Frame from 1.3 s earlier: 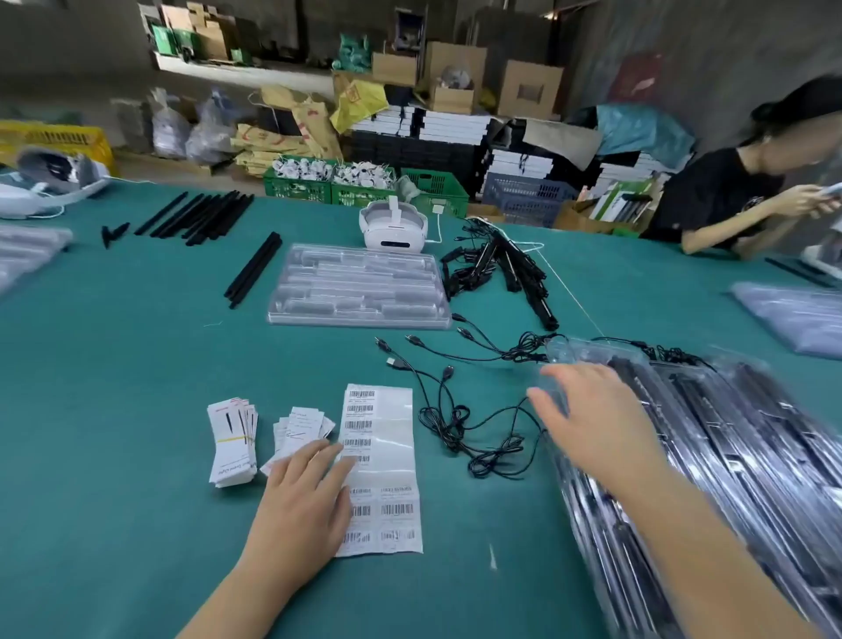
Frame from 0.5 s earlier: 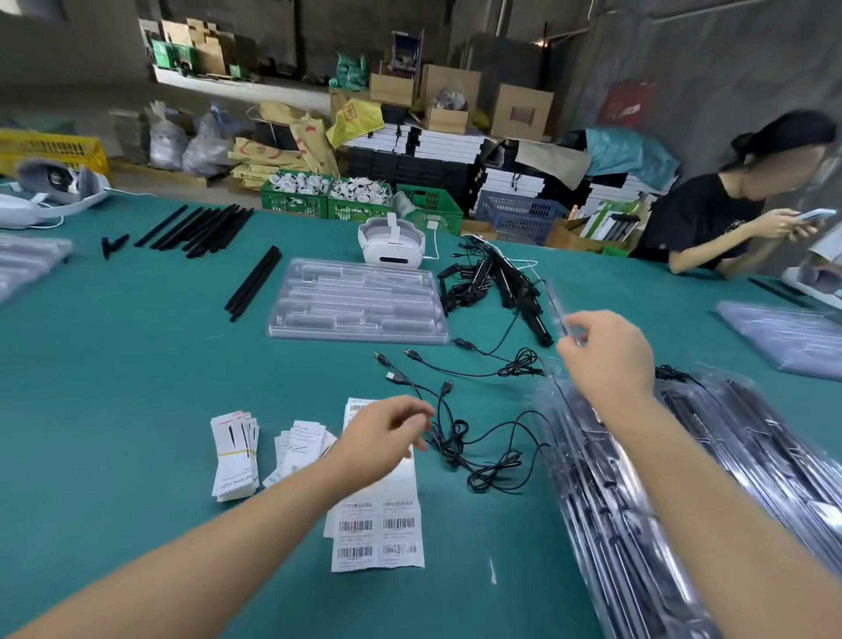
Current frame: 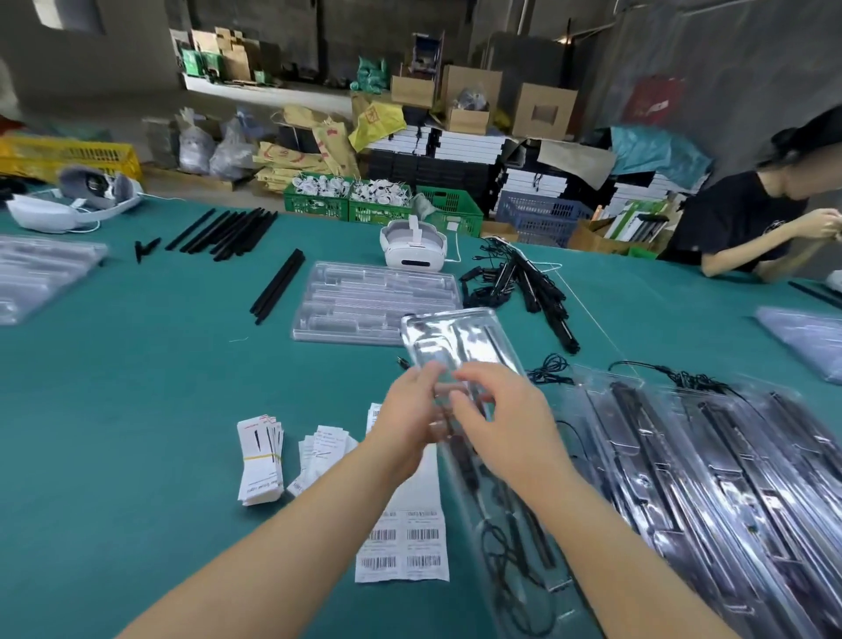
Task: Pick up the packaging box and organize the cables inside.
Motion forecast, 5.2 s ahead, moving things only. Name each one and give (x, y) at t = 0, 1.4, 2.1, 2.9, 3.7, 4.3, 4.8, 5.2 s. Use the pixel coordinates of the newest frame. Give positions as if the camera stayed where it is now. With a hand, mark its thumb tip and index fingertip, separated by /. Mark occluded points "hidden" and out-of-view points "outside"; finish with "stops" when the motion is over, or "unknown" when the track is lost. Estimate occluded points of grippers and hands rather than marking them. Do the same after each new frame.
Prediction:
clear blister package with black rods: (497, 474) (479, 484) (452, 504) stops
black USB cable: hidden (365, 368) (392, 391) (414, 391) (429, 414) (429, 419) (429, 416) (423, 419)
left hand: (440, 363)/(459, 376) (343, 374)/(347, 347) (375, 393)/(388, 370) (361, 383)/(368, 370) (378, 437)/(415, 404) (341, 414)/(359, 399) (357, 397)/(369, 390) (386, 409)/(385, 376)
right hand: (455, 389)/(449, 370) (478, 458)/(496, 425) (382, 402)/(379, 404) (402, 398)/(404, 396) (426, 400)/(415, 408) (431, 408)/(423, 412) (431, 404)/(422, 408) (424, 408)/(417, 414)

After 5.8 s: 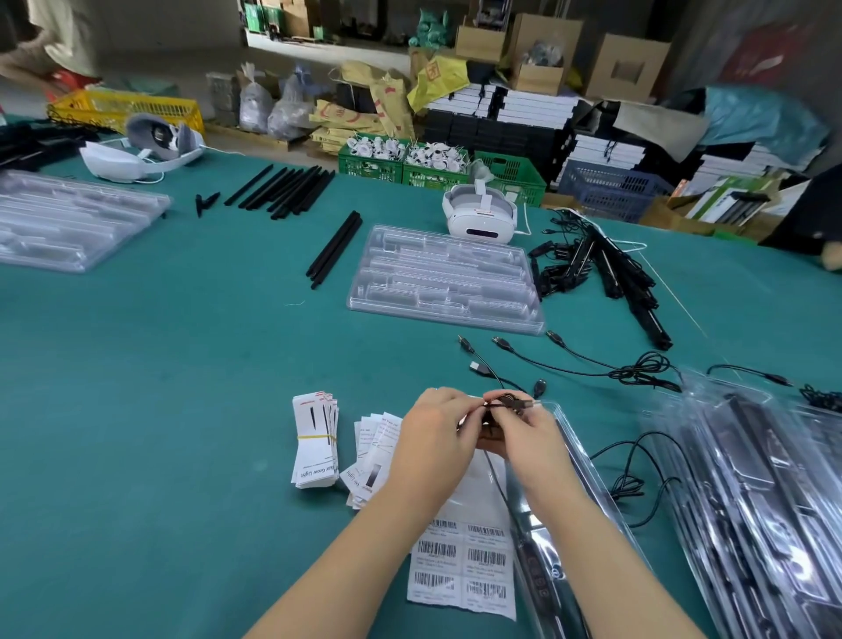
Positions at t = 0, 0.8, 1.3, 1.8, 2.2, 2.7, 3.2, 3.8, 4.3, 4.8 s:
black USB cable: (497, 412) (503, 409) (509, 413) (506, 415) (498, 417) (489, 416) (488, 420) (496, 430) (489, 434) (456, 391)
left hand: (476, 404)/(486, 398) (491, 428)/(502, 422) (510, 422)/(505, 416) (490, 431)/(494, 415) (491, 438)/(481, 378) (479, 420)/(488, 402) (484, 431)/(500, 405) (489, 440)/(509, 404) (486, 437)/(507, 412) (467, 399)/(474, 388)
right hand: (492, 409)/(479, 402) (490, 397)/(488, 402) (499, 406)/(494, 410) (501, 402)/(497, 397) (500, 399)/(493, 396) (495, 388)/(481, 401) (496, 408)/(490, 409) (502, 431)/(503, 419) (507, 435)/(496, 422) (474, 480)/(495, 422)

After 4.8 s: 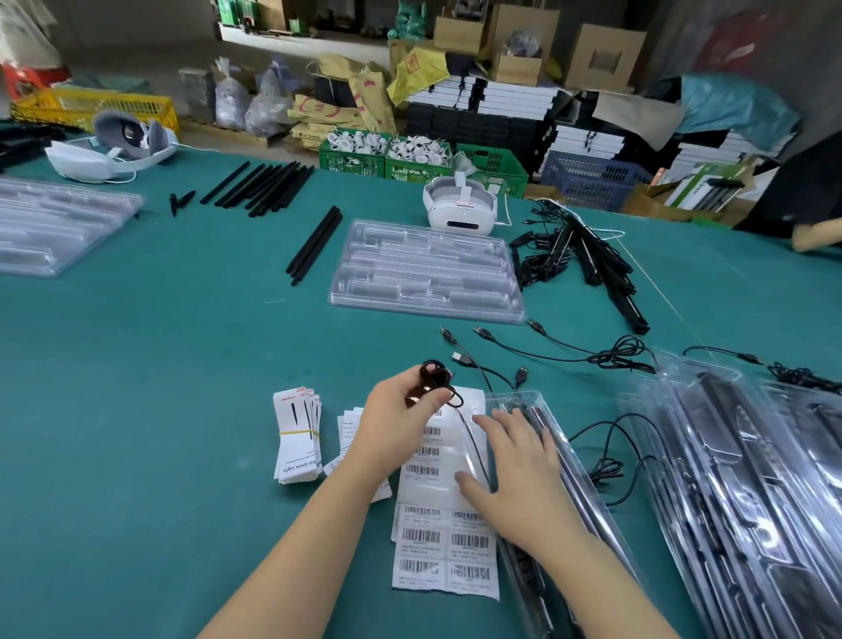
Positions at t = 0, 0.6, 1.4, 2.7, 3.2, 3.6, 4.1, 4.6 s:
clear blister package with black rods: (568, 516) (568, 516) (536, 526) (588, 561) (622, 591) (612, 585) (617, 594) (621, 596)
black USB cable: (435, 381) (434, 380) (435, 393) (455, 429) (468, 436) stops
left hand: (447, 389)/(453, 377) (439, 388)/(451, 373) (440, 400)/(449, 392) (465, 436)/(458, 433) (480, 445)/(467, 434) (483, 447)/(464, 443) (486, 447)/(462, 445) (479, 453)/(456, 443)
right hand: (457, 468)/(476, 410) (449, 426)/(470, 381) (470, 416)/(478, 393) (479, 436)/(476, 411) (490, 467)/(504, 418) (497, 463)/(510, 418) (504, 461)/(513, 415) (504, 460)/(512, 417)

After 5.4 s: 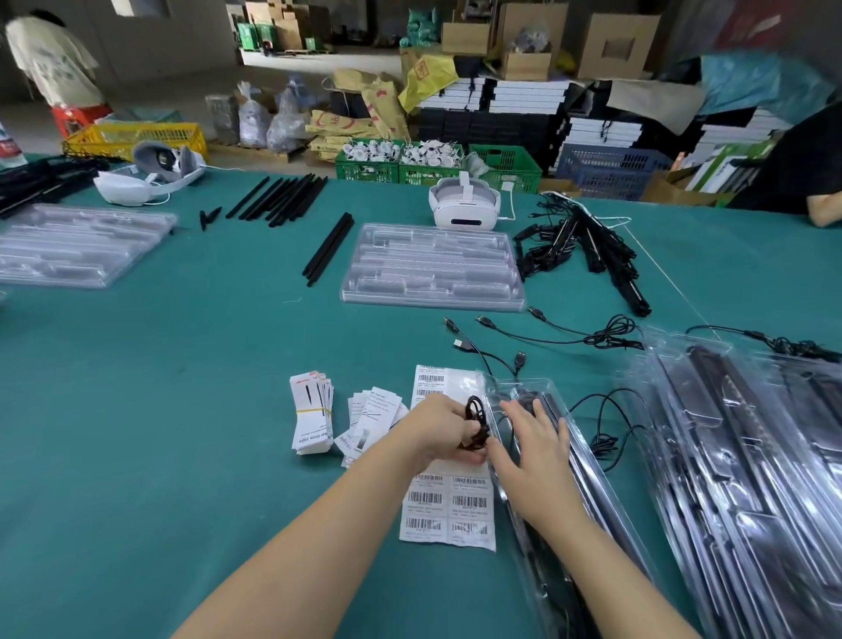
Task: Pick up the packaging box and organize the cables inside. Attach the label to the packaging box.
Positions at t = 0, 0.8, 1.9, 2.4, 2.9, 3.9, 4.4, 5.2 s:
black USB cable: (475, 422) (475, 417) (495, 424) stops
left hand: (472, 430)/(479, 440) (471, 421)/(475, 426) (474, 438)/(486, 449) (469, 421)/(481, 442) (474, 443)/(476, 403) (463, 427)/(465, 408) (378, 405)/(374, 399) (360, 407)/(358, 404)
right hand: (491, 432)/(500, 394) (496, 429)/(504, 392) (492, 435)/(501, 405) (496, 435)/(502, 404) (492, 437)/(500, 406) (487, 444)/(495, 414) (476, 449)/(496, 407) (480, 449)/(497, 410)

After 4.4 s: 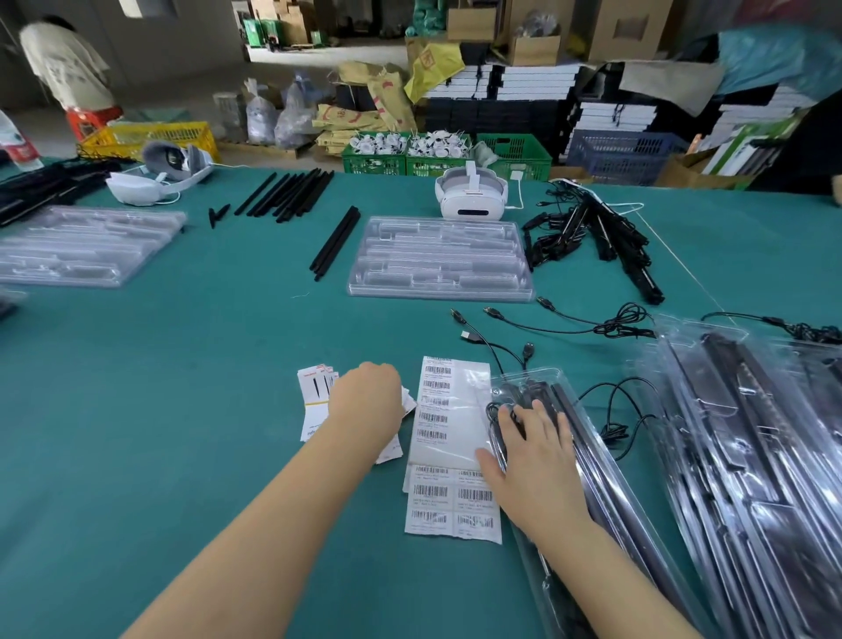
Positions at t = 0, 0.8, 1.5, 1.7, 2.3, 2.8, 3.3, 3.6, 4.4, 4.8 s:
clear blister package with black rods: (579, 505) (579, 505) (575, 508) (574, 508) (575, 509) (575, 509) (574, 508) (573, 507) (569, 488) (565, 480)
small white label card: (388, 422) (388, 411) (472, 423) (470, 422) (477, 421) (509, 424) (507, 430) (501, 427) (499, 415) (488, 411)
left hand: (385, 397)/(381, 391) (367, 399)/(364, 397) (459, 418)/(460, 411) (456, 415)/(457, 412) (465, 415)/(466, 413) (489, 421)/(493, 425) (486, 418)/(487, 432) (473, 383)/(463, 376) (501, 372)/(495, 380) (493, 371)/(483, 377)
right hand: (484, 440)/(503, 398) (488, 440)/(505, 401) (502, 430)/(515, 397) (504, 431)/(513, 403) (507, 433)/(508, 414) (500, 432)/(508, 405) (484, 442)/(503, 412) (478, 452)/(500, 421) (497, 451)/(502, 415) (486, 454)/(495, 413)

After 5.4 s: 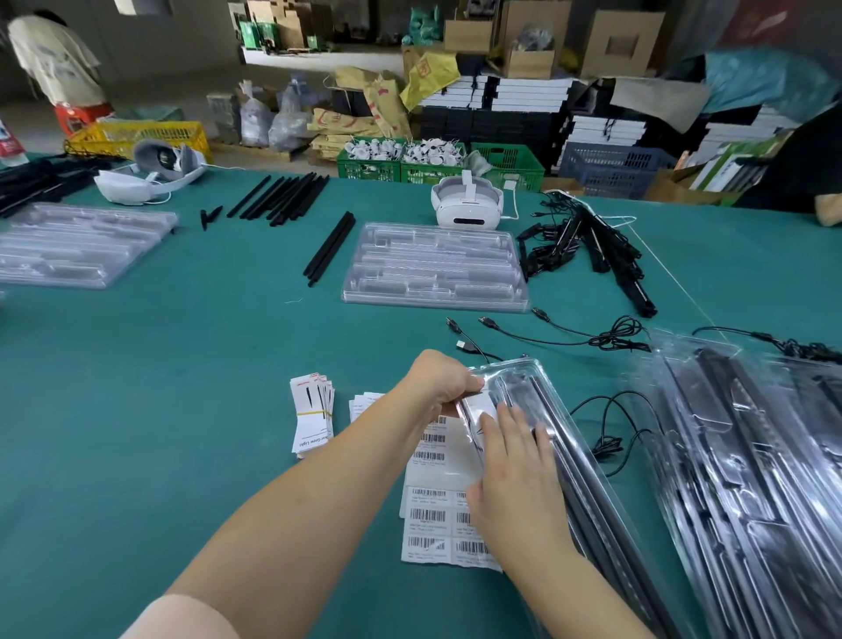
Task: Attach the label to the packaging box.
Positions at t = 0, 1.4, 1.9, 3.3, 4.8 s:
clear blister package with black rods: (563, 498) (549, 436) (499, 467) stops
black USB cable: hidden (564, 293) (549, 367) (537, 364) (543, 370)
small white label card: (479, 418) (567, 322) (546, 388) stops
left hand: (481, 384)/(473, 387) (527, 376)/(531, 381) (503, 425)/(487, 417) stops
right hand: (485, 474)/(485, 407) (557, 313)/(559, 293) (544, 316)/(543, 329) (531, 314)/(532, 323) (528, 328)/(526, 330)

